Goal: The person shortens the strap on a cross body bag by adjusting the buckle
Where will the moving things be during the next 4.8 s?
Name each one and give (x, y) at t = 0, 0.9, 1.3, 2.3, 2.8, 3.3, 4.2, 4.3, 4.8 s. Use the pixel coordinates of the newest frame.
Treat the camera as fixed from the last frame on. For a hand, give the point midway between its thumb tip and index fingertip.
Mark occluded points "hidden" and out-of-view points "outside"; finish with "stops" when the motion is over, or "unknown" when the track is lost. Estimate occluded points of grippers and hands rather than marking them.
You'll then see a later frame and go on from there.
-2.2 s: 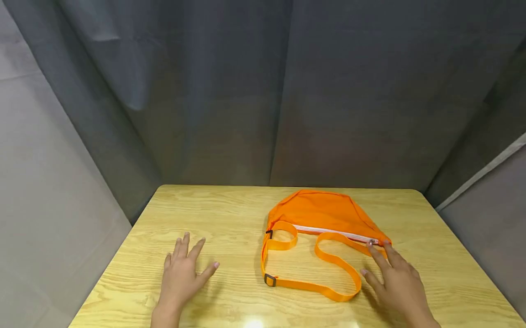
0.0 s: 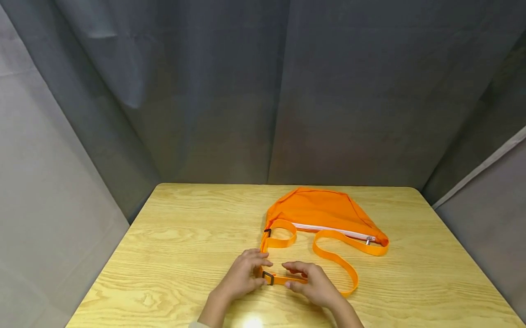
left hand: (278, 271) (275, 272) (278, 268) (286, 269) (285, 269) (287, 274) (290, 276) stops
right hand: (290, 271) (296, 275) (299, 269) (307, 262) (307, 262) (306, 270) (305, 270) (307, 272) (303, 273)

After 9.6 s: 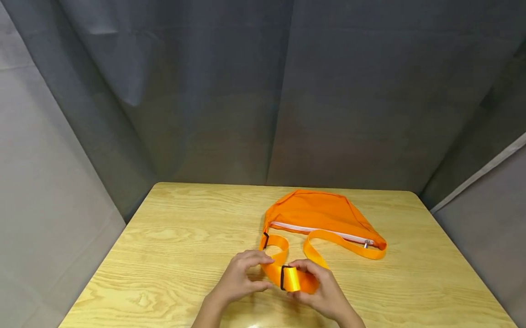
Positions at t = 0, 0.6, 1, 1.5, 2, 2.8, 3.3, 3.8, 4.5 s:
left hand: (281, 271) (271, 266) (269, 268) (281, 270) (273, 270) (279, 274) (271, 268) (288, 280) (285, 280)

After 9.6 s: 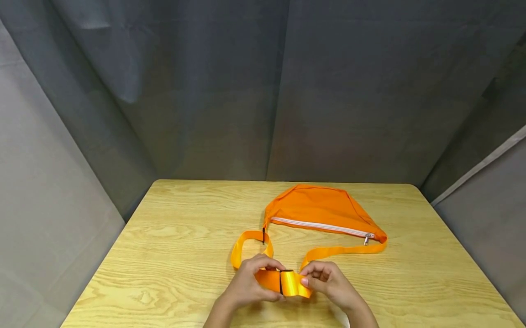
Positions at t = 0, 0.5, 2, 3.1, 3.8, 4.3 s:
left hand: (291, 280) (286, 280) (285, 276) (263, 272) (263, 269) (257, 269)
right hand: (308, 276) (312, 277) (296, 278) (303, 277) (307, 277) (309, 276)

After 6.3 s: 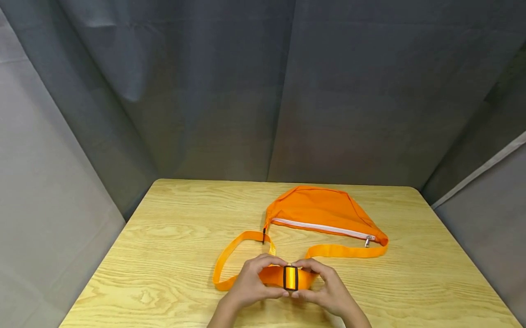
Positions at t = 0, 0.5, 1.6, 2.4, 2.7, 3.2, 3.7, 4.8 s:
right hand: (300, 277) (308, 275) (304, 274) (309, 271) (313, 272) (313, 274) (306, 274) (302, 273)

